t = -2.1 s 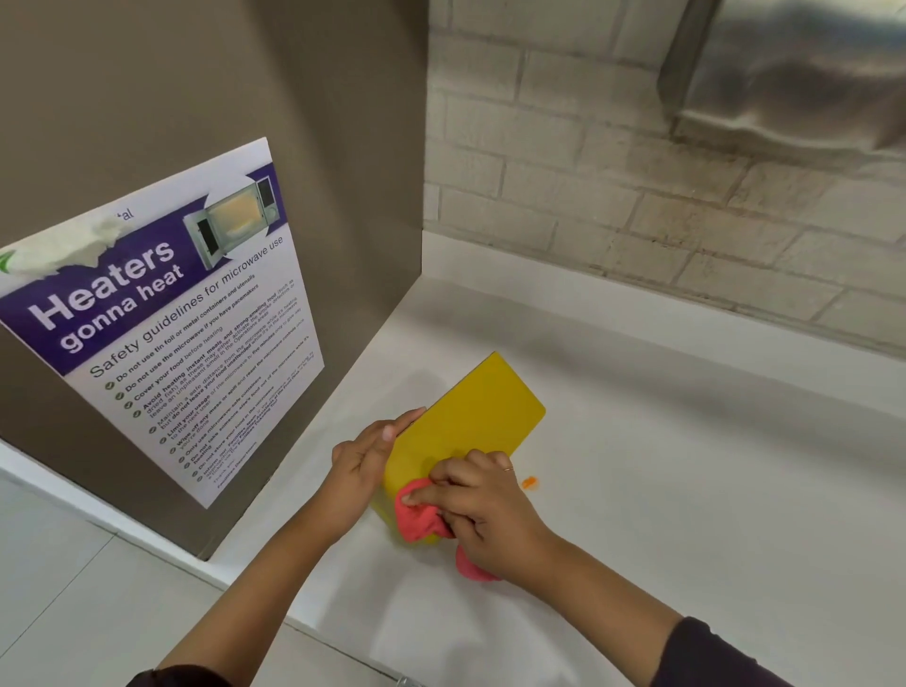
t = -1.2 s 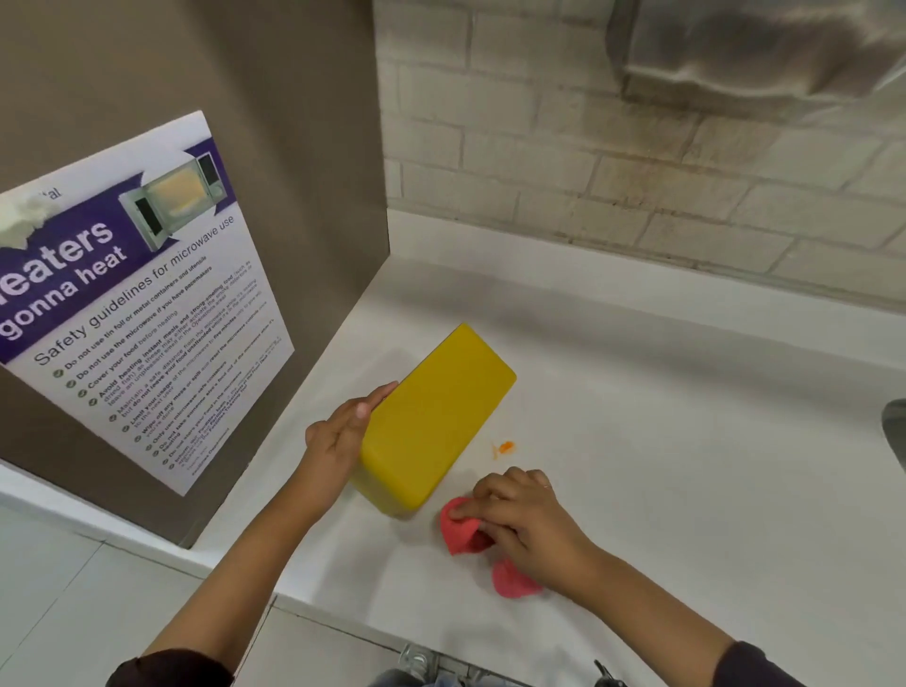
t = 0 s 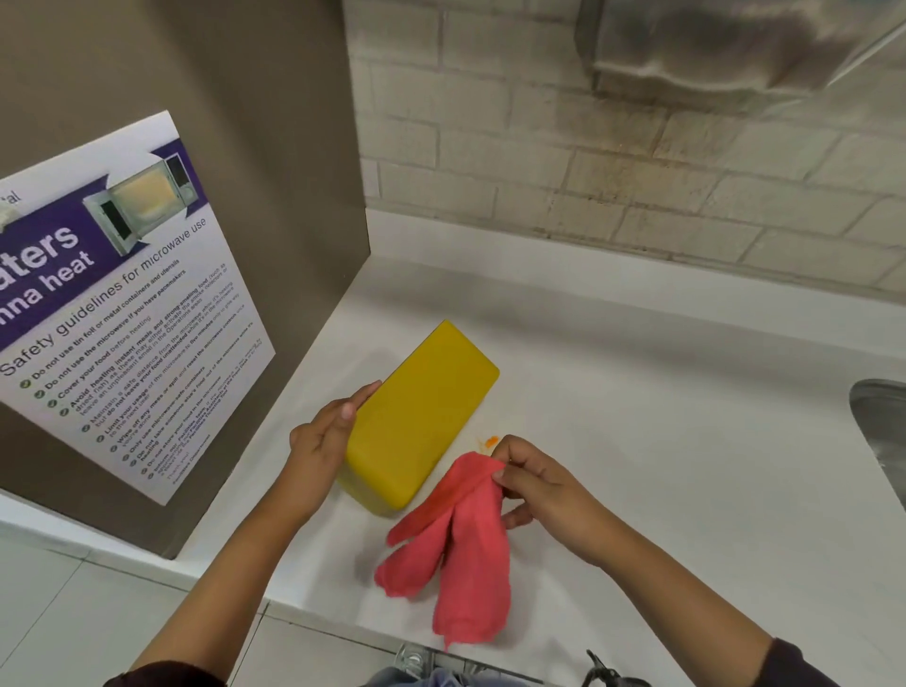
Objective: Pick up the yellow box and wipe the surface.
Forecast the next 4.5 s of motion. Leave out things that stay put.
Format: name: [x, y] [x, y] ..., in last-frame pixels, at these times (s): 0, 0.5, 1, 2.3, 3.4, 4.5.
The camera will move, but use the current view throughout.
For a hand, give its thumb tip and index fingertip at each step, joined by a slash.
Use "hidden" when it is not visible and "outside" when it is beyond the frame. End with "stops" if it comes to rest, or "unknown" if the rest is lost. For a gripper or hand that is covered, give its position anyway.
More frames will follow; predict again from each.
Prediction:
yellow tissue box: [418, 415] [415, 415] [414, 414] [380, 477] [423, 383] [402, 411]
pink rag: [457, 547] [563, 532] [523, 519] [417, 362] [388, 413] [458, 348]
left hand: [352, 400]/[381, 382] [349, 399]/[378, 381] [350, 398]/[377, 381] [340, 403]/[375, 411] [337, 392]/[380, 388] [363, 400]/[377, 374]
right hand: [491, 470]/[490, 485] [511, 439]/[517, 430] [554, 473]/[539, 482] [455, 301]/[489, 290] [384, 442]/[363, 397] [468, 344]/[458, 324]

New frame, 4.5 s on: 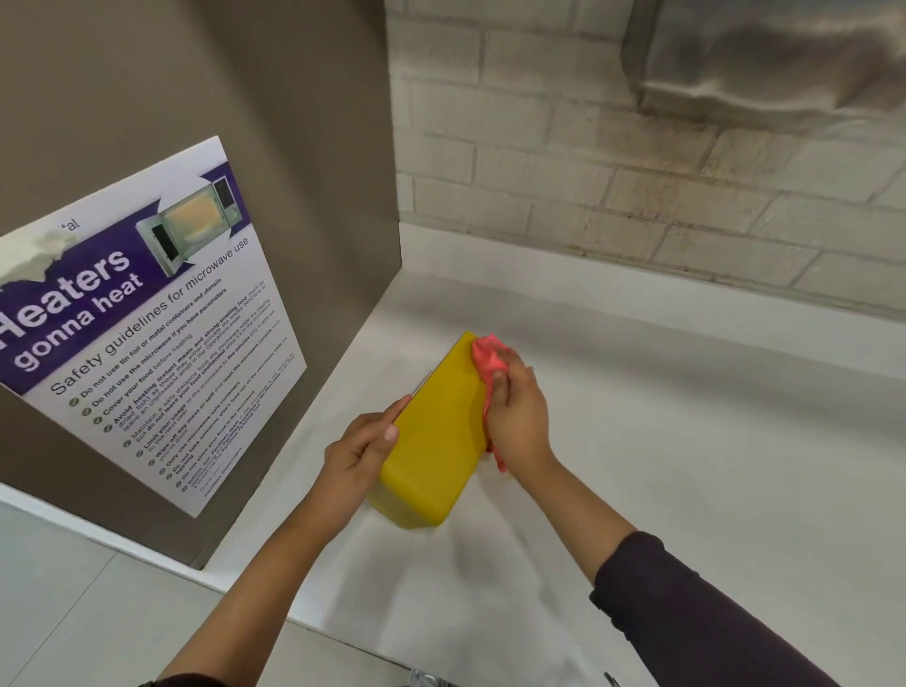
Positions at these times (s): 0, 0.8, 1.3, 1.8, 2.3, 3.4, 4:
yellow tissue box: [432, 435] [441, 417] [440, 426] [423, 417] [397, 427] [356, 426] [356, 432]
pink rag: [490, 371] [447, 522] [483, 475] [471, 507] [489, 499] [395, 395] [391, 391]
left hand: [393, 423]/[408, 395] [391, 420]/[406, 390] [388, 432]/[398, 388] [372, 452]/[401, 378] [340, 403]/[369, 398] [330, 375]/[353, 399] [327, 378]/[366, 384]
right hand: [501, 367]/[490, 346] [464, 531]/[436, 524] [496, 437]/[475, 427] [493, 447]/[473, 433] [510, 444]/[485, 441] [411, 404]/[372, 373] [396, 408]/[364, 367]

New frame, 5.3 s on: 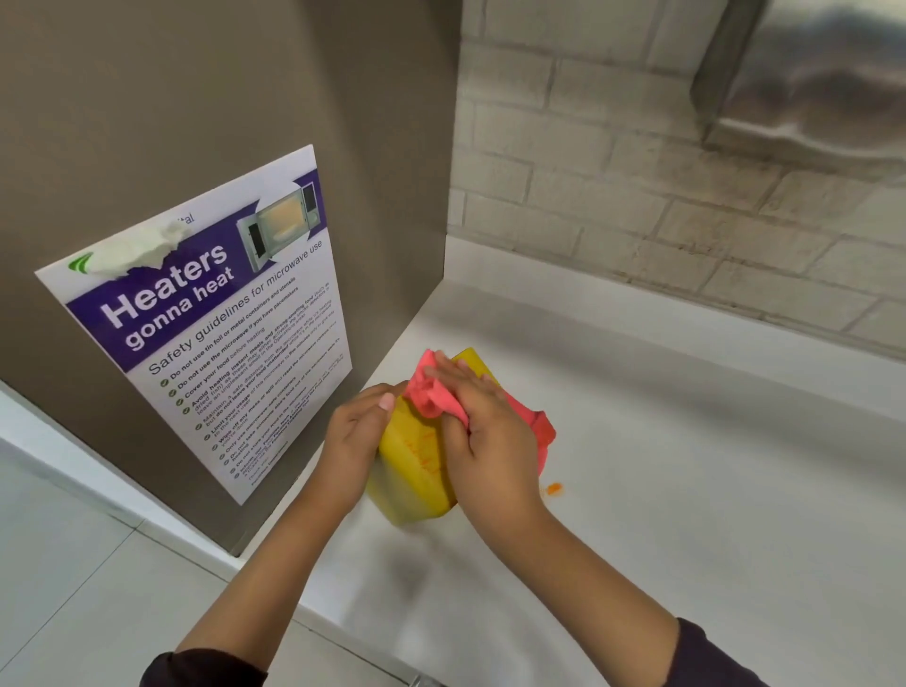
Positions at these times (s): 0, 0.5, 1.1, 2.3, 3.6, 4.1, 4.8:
yellow tissue box: [416, 450] [422, 446] [426, 406] [418, 422] [395, 470] [392, 479] [398, 458]
pink rag: [450, 397] [460, 405] [440, 452] [508, 450] [500, 507] [476, 437] [446, 534]
left hand: [395, 393]/[430, 404] [390, 391]/[430, 396] [380, 376]/[428, 384] [377, 375]/[364, 412] [382, 468]/[380, 423] [379, 492]/[376, 438] [384, 488]/[370, 440]
right hand: [444, 398]/[423, 357] [470, 406]/[442, 369] [446, 458]/[399, 440] [516, 460]/[468, 475] [504, 454]/[484, 448] [497, 387]/[504, 387] [457, 513]/[422, 474]

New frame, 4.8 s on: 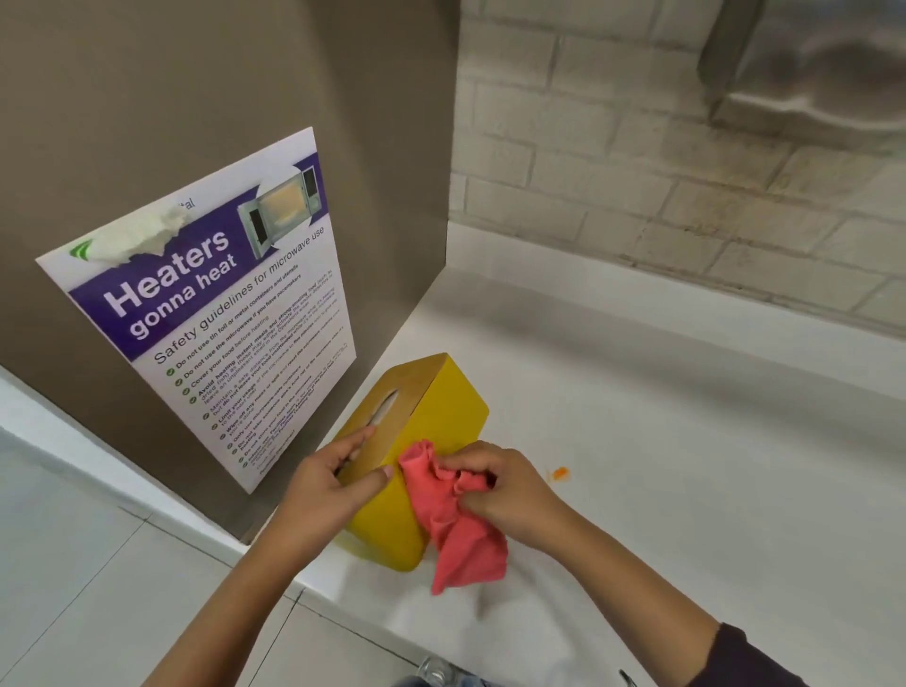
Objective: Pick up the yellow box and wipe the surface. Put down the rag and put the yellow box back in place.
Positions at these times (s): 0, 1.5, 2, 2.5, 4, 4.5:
yellow tissue box: [403, 446] [411, 421] [411, 421] hidden [438, 458] [438, 449]
pink rag: [454, 518] [826, 686] outside outside hidden hidden
left hand: [392, 475]/[377, 428] [757, 569]/[818, 616] outside outside [368, 489]/[377, 458] [409, 483]/[379, 460]
right hand: [465, 498]/[429, 460] outside/[883, 647] outside outside [490, 391]/[493, 369] [498, 380]/[493, 372]

